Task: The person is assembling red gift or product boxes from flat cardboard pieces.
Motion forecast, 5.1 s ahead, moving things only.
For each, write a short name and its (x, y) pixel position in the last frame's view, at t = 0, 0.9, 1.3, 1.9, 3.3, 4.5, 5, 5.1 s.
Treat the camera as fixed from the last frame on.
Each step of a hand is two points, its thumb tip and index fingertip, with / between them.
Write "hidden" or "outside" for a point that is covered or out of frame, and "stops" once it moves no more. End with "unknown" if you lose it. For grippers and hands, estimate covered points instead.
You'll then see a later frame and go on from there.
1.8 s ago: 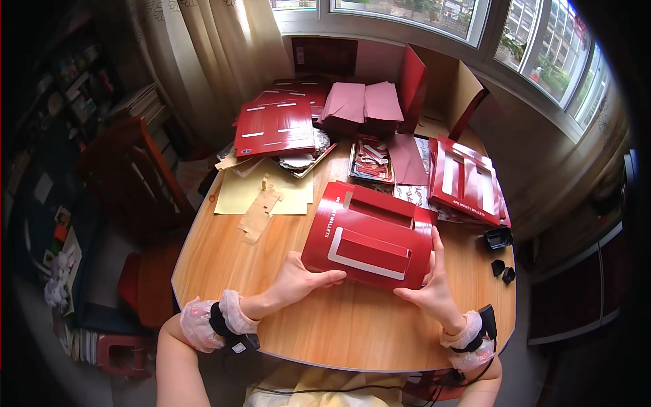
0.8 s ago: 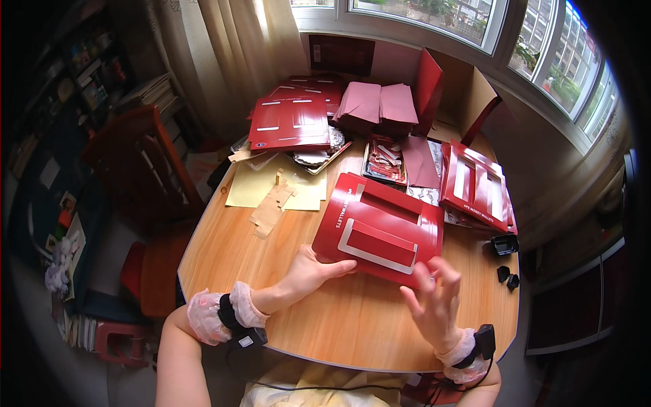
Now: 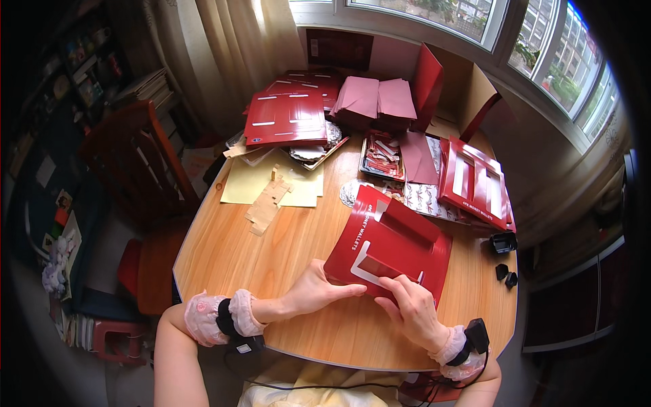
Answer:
red die-cut cardboard box blank: (393, 247) (395, 257) (395, 256) (381, 264) (374, 269) (366, 267) (361, 266) (361, 265)
left hand: (363, 288)/(364, 274) (331, 266)/(322, 252) (354, 300)/(357, 286) (342, 312)/(340, 303) (341, 316)/(339, 305) (339, 316)/(328, 304) stops
right hand: (380, 300)/(384, 282) (379, 306)/(380, 289) (379, 308)/(379, 290) (376, 318)/(373, 300) (379, 323)/(369, 305) (389, 322)/(387, 309) (389, 317)/(383, 304) (389, 316)/(382, 304)

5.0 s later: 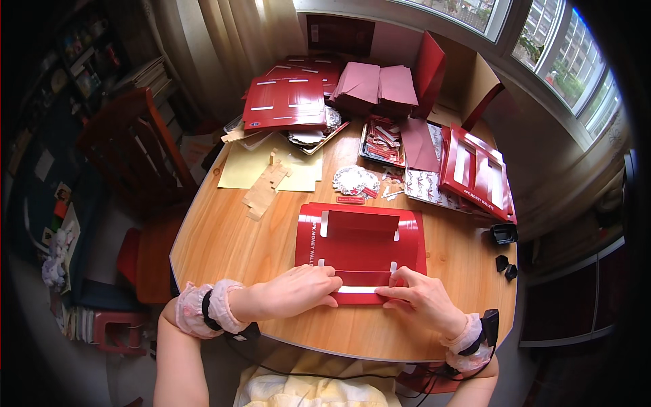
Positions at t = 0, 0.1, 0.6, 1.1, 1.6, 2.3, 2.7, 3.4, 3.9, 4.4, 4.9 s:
left hand: (337, 305)/(328, 292) (337, 305)/(328, 292) (330, 297)/(330, 286) (332, 295)/(332, 286) (333, 295)/(333, 284) (338, 303)/(334, 287) (336, 299)/(334, 281) stops
right hand: (388, 305)/(382, 293) (388, 305)/(382, 292) (388, 302)/(380, 293) (390, 299)/(381, 292) (389, 299)/(381, 291) (385, 305)/(381, 293) (384, 305)/(380, 291) (373, 314)/(351, 300) (384, 315)/(359, 299) (415, 298)/(409, 288) (385, 299)/(382, 290)

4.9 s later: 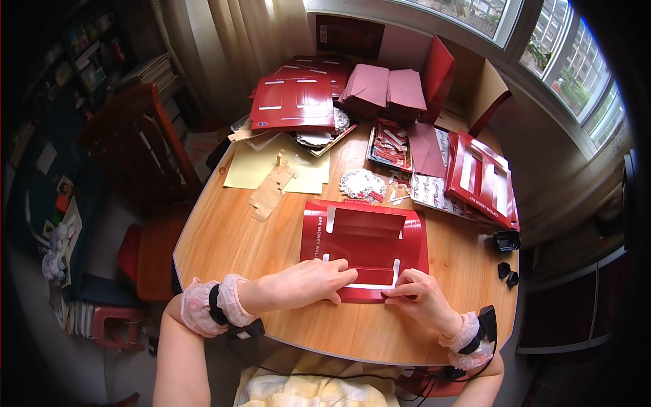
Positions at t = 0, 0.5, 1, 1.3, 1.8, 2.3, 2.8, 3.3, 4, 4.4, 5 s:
red die-cut cardboard box blank: (364, 249) (366, 250) (363, 250) (353, 256) (350, 272) (367, 270) (397, 211) (381, 236) (376, 238) (401, 212) (394, 215)
left hand: (340, 300)/(342, 283) (348, 294)/(335, 278) (316, 219)/(303, 219) (312, 216)/(305, 204) (318, 213)/(321, 200) (320, 209)/(319, 193) (323, 211)/(325, 203) (326, 215)/(337, 202) (311, 192)/(316, 189) (328, 211)/(322, 202) (341, 260)/(350, 225)
right hand: (388, 302)/(386, 294) (413, 275)/(414, 259) (417, 268)/(421, 245) (408, 279)/(409, 254) (425, 255)/(423, 245) (414, 266)/(410, 244) (433, 252)/(446, 225) (444, 245)/(452, 227) (446, 246)/(432, 249) (457, 245)/(444, 244) (439, 252)/(431, 251)

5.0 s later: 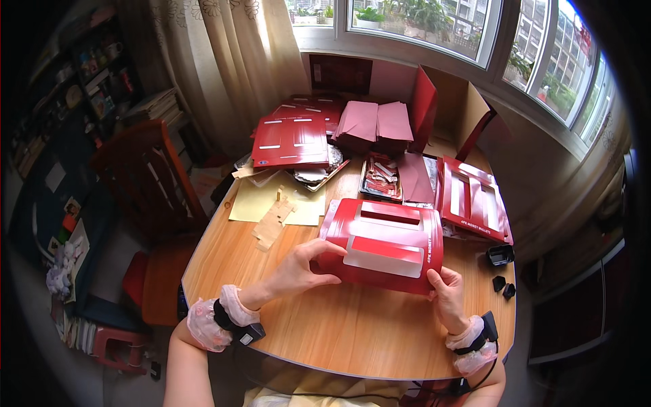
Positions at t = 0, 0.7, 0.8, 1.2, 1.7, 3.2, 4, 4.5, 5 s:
red die-cut cardboard box blank: (384, 238) (381, 239) (384, 240) (383, 243) (393, 254) (391, 250) (393, 252) (392, 245) (392, 246)
left hand: (337, 282)/(343, 250) (332, 278)/(340, 253) (332, 280)/(340, 254) (335, 283)/(345, 260) (344, 295)/(359, 270) (347, 296)/(359, 282) (348, 300)/(365, 293) (347, 290)/(360, 278) (348, 290)/(358, 277)
right hand: (429, 269)/(422, 269) (434, 294)/(435, 289) (412, 303)/(410, 293) (377, 302)/(375, 282) (371, 304)/(372, 286) (369, 299)/(372, 286) (367, 306)/(372, 294) (375, 295)/(380, 283) (377, 293)/(381, 281)

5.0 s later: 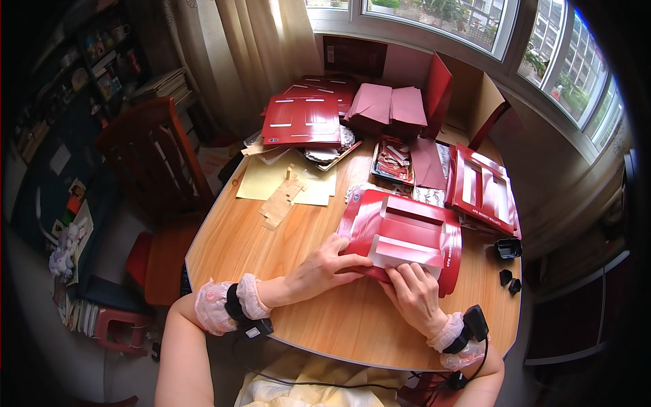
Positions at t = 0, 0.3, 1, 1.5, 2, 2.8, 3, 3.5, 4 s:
red die-cut cardboard box blank: (404, 234) (402, 235) (392, 232) (393, 232) (387, 232) (372, 226) (374, 226) (373, 231) (374, 241)
left hand: (358, 277)/(368, 264) (357, 277)/(366, 262) (358, 276)/(360, 266) (356, 273)/(360, 264) (362, 280)/(368, 264) (351, 273)/(367, 264) (355, 275)/(367, 264) (359, 286)/(375, 276) (362, 294)/(374, 286)
right hand: (386, 282)/(391, 269) (386, 282)/(390, 270) (388, 281)/(396, 265) (388, 281)/(397, 269) (383, 283)/(390, 271) (387, 283)/(397, 265) (386, 283)/(396, 266) (383, 293)/(389, 277) (385, 301)/(387, 287)

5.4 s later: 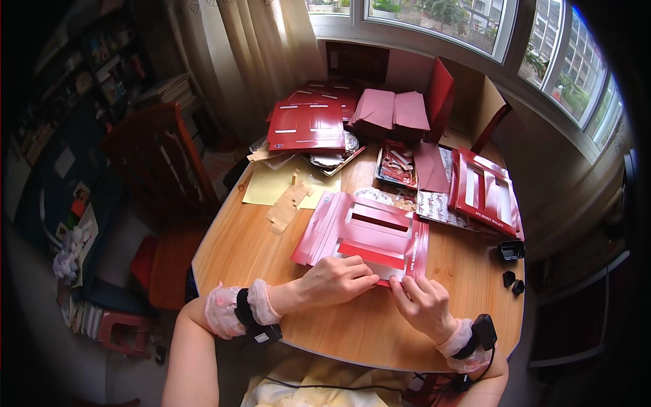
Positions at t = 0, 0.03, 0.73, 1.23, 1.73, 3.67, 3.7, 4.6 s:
left hand: (367, 285)/(373, 278) (367, 285)/(373, 278) (357, 280)/(361, 272) (360, 277)/(362, 272) (355, 271)/(359, 267) (323, 212)/(326, 206) (324, 213)/(327, 208) (329, 213)/(340, 219)

